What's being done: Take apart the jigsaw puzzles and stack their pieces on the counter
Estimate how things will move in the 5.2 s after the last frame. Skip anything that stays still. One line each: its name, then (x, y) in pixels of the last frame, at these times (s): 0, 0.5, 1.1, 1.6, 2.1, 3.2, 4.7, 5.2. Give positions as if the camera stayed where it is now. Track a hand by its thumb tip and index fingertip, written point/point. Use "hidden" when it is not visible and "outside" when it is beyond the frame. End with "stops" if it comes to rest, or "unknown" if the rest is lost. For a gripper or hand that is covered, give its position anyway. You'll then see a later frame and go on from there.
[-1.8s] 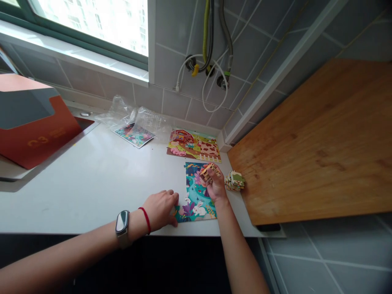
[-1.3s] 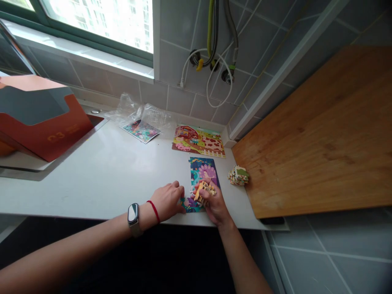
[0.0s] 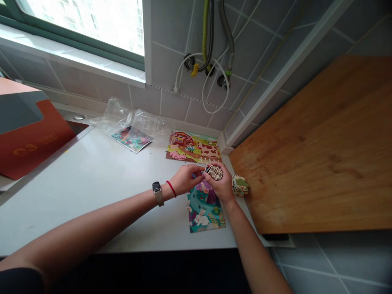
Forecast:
stack of dark-backed puzzle pieces: (214, 171) (208, 173) (209, 174) (207, 174) (208, 174) (203, 172) (215, 168) (213, 174)
dark blue puzzle piece: hidden hidden (190, 170) (194, 171) (197, 166) hidden hidden hidden
left hand: (201, 178)/(206, 173) (197, 180)/(202, 178) (191, 179)/(189, 168) (193, 173)/(190, 171) (195, 166)/(195, 169) (210, 183)/(206, 166) (191, 187)/(190, 175) (194, 183)/(191, 177)
right hand: (205, 173)/(210, 165) (199, 176)/(202, 167) (199, 177)/(203, 168) (198, 178)/(201, 168) (199, 176)/(203, 168) (194, 180)/(211, 157) (215, 174)/(213, 165) (217, 181)/(209, 172)

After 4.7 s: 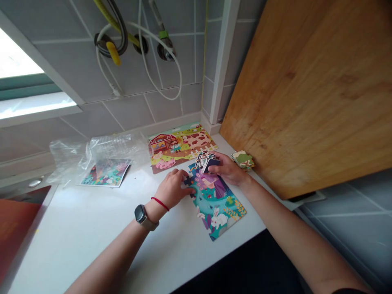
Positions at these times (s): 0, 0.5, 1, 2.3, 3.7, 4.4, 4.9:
stack of dark-backed puzzle pieces: (206, 161) (206, 170) (204, 173) (202, 174) (219, 210) (229, 228) (220, 216)
left hand: (193, 190)/(187, 178) (194, 187)/(187, 182) (194, 175)/(185, 176) (192, 173)/(191, 179) (197, 199)/(194, 190) (198, 198)/(195, 197) (195, 186)/(193, 188)
right hand: (208, 170)/(204, 158) (213, 177)/(203, 169) (210, 184)/(201, 171) (205, 190)/(199, 169) (240, 223)/(211, 208) (254, 236)/(216, 229) (246, 229)/(209, 213)

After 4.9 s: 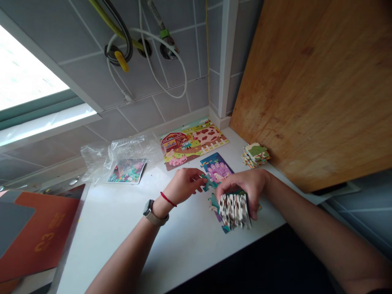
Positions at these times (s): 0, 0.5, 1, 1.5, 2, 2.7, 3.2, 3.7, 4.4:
stack of dark-backed puzzle pieces: (234, 209) (211, 174) (211, 175) (252, 218) (242, 215) (245, 218) (214, 175) (211, 173) hidden
left hand: (207, 180)/(206, 182) (203, 170)/(206, 168) (201, 164)/(198, 171) (217, 211)/(210, 195) (218, 212)/(212, 195) (215, 205)/(209, 207) (202, 171)/(202, 177) (204, 171)/(203, 174) (234, 228)/(219, 206)
right hand: (262, 222)/(222, 206) (217, 188)/(203, 166) (219, 188)/(204, 165) (285, 222)/(234, 218) (270, 225)/(230, 217) (273, 226)/(231, 217) (224, 189)/(209, 167) (218, 188)/(204, 165) unknown

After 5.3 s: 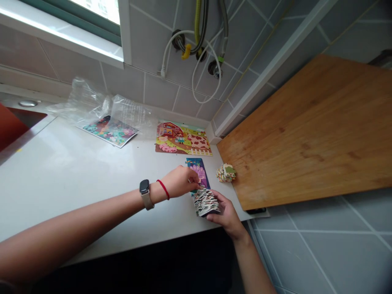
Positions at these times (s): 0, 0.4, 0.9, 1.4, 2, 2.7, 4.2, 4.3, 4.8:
stack of dark-backed puzzle pieces: (206, 202) (201, 198) (199, 204) (211, 181) (204, 161) (210, 160) (202, 178) stops
left hand: (197, 187)/(197, 188) (193, 193)/(199, 190) (195, 200)/(195, 197) (189, 163)/(187, 156) (192, 168)/(188, 158) (194, 156)/(189, 159) (191, 171)/(191, 168) (191, 172)/(192, 168) (191, 165)/(192, 163)
right hand: (208, 219)/(206, 191) (199, 213)/(201, 187) (197, 221)/(198, 189) (210, 194)/(213, 172) (207, 167)/(206, 157) (212, 165)/(210, 156) (212, 185)/(200, 168) stops

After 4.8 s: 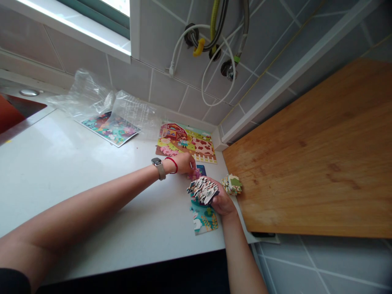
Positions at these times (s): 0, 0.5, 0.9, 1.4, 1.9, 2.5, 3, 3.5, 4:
stack of dark-backed puzzle pieces: (203, 190) (208, 178) (216, 175) (217, 175) (210, 175) (208, 177) (216, 175) (211, 174) (211, 177)
teal puzzle section: hidden hidden hidden hidden hidden (199, 210) (199, 210) (201, 211) (209, 213)
left hand: (192, 172)/(194, 170) (205, 167)/(201, 170) (200, 173)/(197, 172) (193, 185)/(192, 180) (199, 166)/(200, 165) (200, 169)/(201, 166) (200, 171)/(198, 172) (197, 214)/(196, 196) (199, 214)/(199, 212)
right hand: (215, 201)/(203, 177) (212, 186)/(211, 168) (224, 183)/(220, 168) (226, 184)/(221, 169) (214, 183)/(213, 167) (213, 183)/(211, 168) (223, 182)/(220, 165) (212, 178)/(212, 166) (208, 181)/(211, 165)

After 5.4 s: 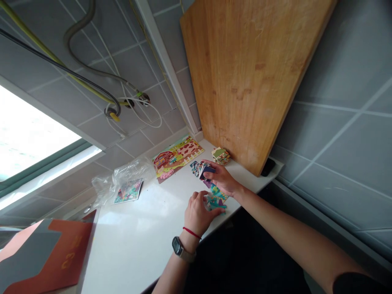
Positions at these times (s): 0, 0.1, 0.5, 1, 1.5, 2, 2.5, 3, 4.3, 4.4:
stack of dark-backed puzzle pieces: (202, 170) (210, 176) (215, 180) (212, 187) (210, 185) (203, 185) (185, 167) (182, 179) (186, 181) (186, 182)
teal puzzle section: (213, 203) (214, 203) (211, 200) (193, 193) (191, 192) (186, 184) hidden hidden hidden hidden
left hand: (221, 210)/(209, 196) (219, 209)/(209, 197) (214, 204)/(207, 200) (198, 192)/(196, 187) (195, 194)/(195, 188) (191, 182)/(191, 176) (171, 164)/(177, 158) (168, 174)/(175, 166) (190, 191)/(180, 169) (190, 191)/(181, 170)
right hand: (205, 174)/(202, 162) (212, 178)/(208, 166) (215, 183)/(213, 171) (214, 193)/(208, 175) (213, 191)/(209, 173) (205, 192)/(202, 173) (184, 171)/(184, 159) unknown

